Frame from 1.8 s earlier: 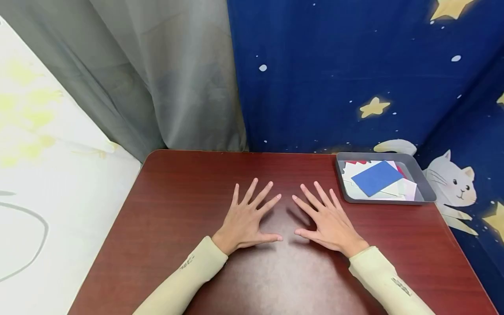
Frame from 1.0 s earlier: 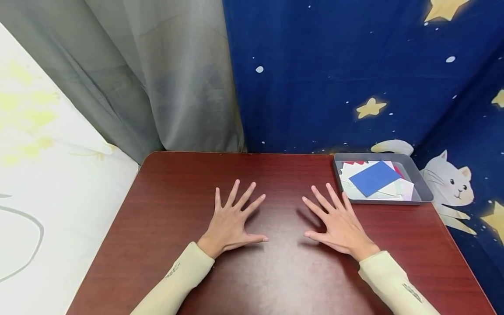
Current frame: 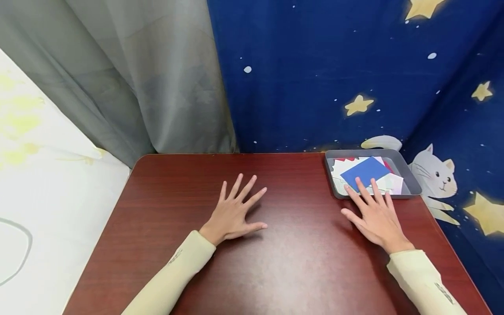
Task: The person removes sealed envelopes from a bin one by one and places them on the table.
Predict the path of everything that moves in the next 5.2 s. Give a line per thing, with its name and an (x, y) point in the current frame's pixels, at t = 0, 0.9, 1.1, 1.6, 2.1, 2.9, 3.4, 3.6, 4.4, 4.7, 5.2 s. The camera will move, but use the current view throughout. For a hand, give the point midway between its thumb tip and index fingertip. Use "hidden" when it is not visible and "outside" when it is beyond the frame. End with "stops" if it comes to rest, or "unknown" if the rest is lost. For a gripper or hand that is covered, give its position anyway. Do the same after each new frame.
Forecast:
gray plastic tray: (372, 173) (372, 173) (372, 173) (363, 179) (353, 185) (330, 198) (316, 208) (311, 212) (285, 228) (280, 231) (276, 234)
dark blue envelope: (365, 174) (365, 174) (365, 174) (360, 179) (352, 185) (327, 198) (313, 207) (308, 212) (283, 227) (279, 231) (274, 232)
cream envelope: hidden hidden hidden hidden hidden hidden hidden hidden (277, 230) (271, 233) (267, 234)
left hand: (261, 207) (324, 177) (324, 174) (323, 183) (313, 189) (286, 204) (271, 216) (264, 220) (237, 230) (231, 232) (225, 233)
right hand: (340, 199) (390, 174) (394, 177) (387, 182) (377, 188) (348, 203) (334, 214) (328, 218) (309, 230) (306, 234) (303, 232)

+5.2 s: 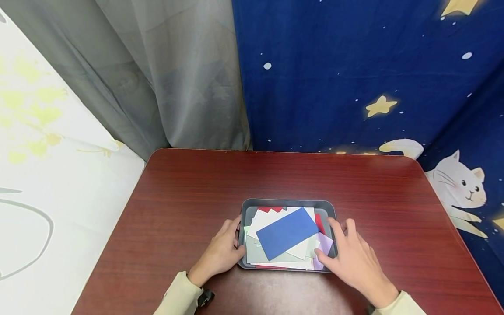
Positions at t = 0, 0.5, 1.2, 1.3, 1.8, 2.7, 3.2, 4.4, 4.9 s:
dark blue envelope: (287, 234) (287, 233) (287, 235) (287, 235) (288, 236) (288, 229) (298, 213) (331, 185) (338, 188)
right hand: (317, 235) (297, 227) (282, 241) (281, 241) (281, 243) (279, 235) (288, 219) (322, 189) (327, 187)

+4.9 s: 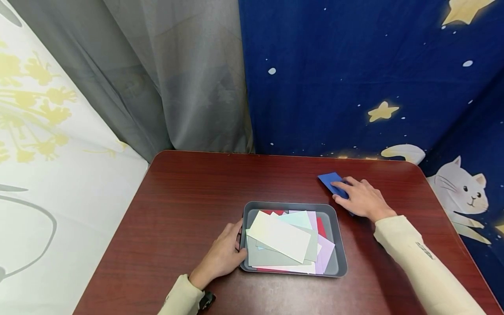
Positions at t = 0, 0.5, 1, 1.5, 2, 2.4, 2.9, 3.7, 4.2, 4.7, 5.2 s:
right hand: (330, 191) (330, 189) (330, 188) (330, 188) (332, 187) (329, 187) (312, 198) (278, 232) (275, 242) (278, 245) (279, 245)

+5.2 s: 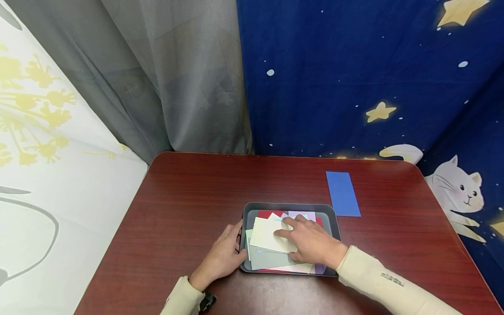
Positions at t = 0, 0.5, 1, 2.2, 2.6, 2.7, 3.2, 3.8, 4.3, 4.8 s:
cream envelope: (282, 237) (284, 235) (286, 230) (298, 213) (302, 210) (303, 209) (308, 201) (317, 194) (330, 188) (342, 188)
right hand: (279, 246) (280, 244) (283, 239) (295, 222) (299, 218) (300, 216) (307, 211) (318, 204) (330, 197) (340, 196)

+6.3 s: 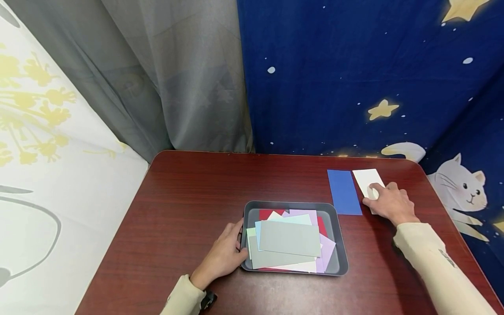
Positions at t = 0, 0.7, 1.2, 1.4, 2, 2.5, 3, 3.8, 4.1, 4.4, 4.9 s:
gray envelope: (290, 238) (290, 238) (290, 238) (290, 238) (290, 238) (290, 238) (290, 238) (289, 239) (290, 238) (292, 235) (296, 230)
right hand: (367, 193) (367, 192) (362, 190) (354, 189) (325, 195) (302, 210) (282, 240) (281, 249) (281, 249) (282, 245) (287, 237)

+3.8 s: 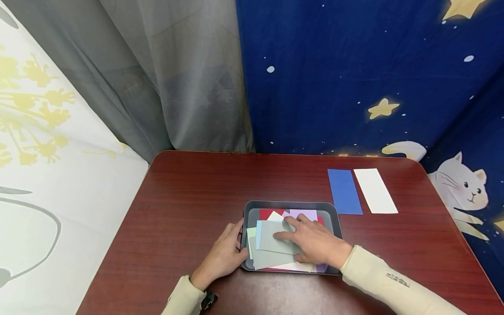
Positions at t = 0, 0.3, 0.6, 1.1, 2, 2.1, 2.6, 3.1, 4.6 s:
gray envelope: (290, 239) (291, 238) (292, 235) (297, 230) (310, 212) (311, 210) (324, 197) (335, 193) (386, 184)
right hand: (281, 249) (281, 248) (282, 245) (287, 237) (302, 219) (305, 217) (319, 205) (330, 199) (378, 189)

